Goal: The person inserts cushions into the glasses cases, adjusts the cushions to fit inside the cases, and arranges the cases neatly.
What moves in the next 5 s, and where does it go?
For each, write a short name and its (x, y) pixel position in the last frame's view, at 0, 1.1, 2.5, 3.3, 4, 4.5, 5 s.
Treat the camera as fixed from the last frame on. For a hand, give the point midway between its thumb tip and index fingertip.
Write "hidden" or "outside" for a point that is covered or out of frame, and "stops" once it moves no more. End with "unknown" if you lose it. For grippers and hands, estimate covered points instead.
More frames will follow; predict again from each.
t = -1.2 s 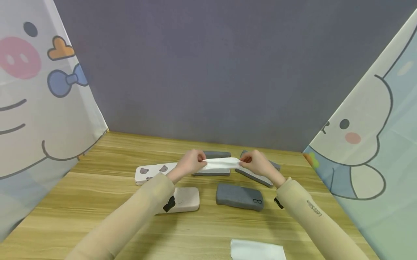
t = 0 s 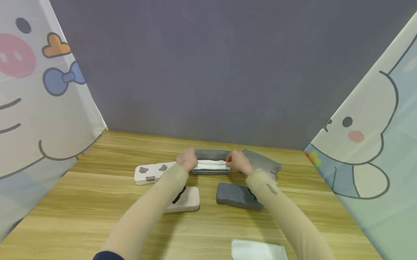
left hand: (191, 162) (197, 161) (196, 155) (198, 157) (197, 158) stops
right hand: (226, 166) (228, 169) (228, 157) (227, 159) stops

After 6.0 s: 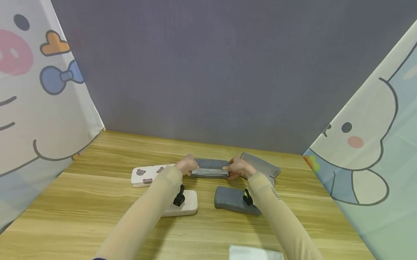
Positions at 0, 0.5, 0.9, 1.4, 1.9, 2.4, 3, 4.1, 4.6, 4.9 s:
left hand: (193, 163) (193, 164) (194, 167) (194, 171) (195, 172) (195, 173) (212, 162) (235, 244) (236, 259) (234, 259)
right hand: (226, 167) (226, 168) (225, 170) (225, 171) (224, 174) (223, 176) (239, 174) (280, 246) outside outside

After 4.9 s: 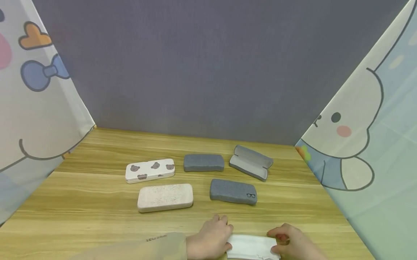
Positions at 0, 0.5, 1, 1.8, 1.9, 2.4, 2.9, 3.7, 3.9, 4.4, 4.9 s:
white folded cloth cushion: (253, 248) (252, 248) (253, 248) (260, 182) (259, 178) (254, 163) (251, 164) (251, 168) stops
left hand: (230, 249) (232, 252) (229, 247) (240, 177) (239, 172) (239, 157) (239, 157) (235, 161) (235, 161) (239, 157) (243, 154)
right hand: (271, 249) (271, 253) (274, 254) (278, 194) (277, 187) (272, 172) (270, 172) (266, 176) (266, 176) (267, 174) (273, 170)

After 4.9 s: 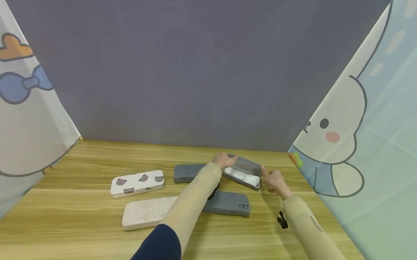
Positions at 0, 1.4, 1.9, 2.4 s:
left hand: (234, 162) (229, 166) (229, 168) (228, 170)

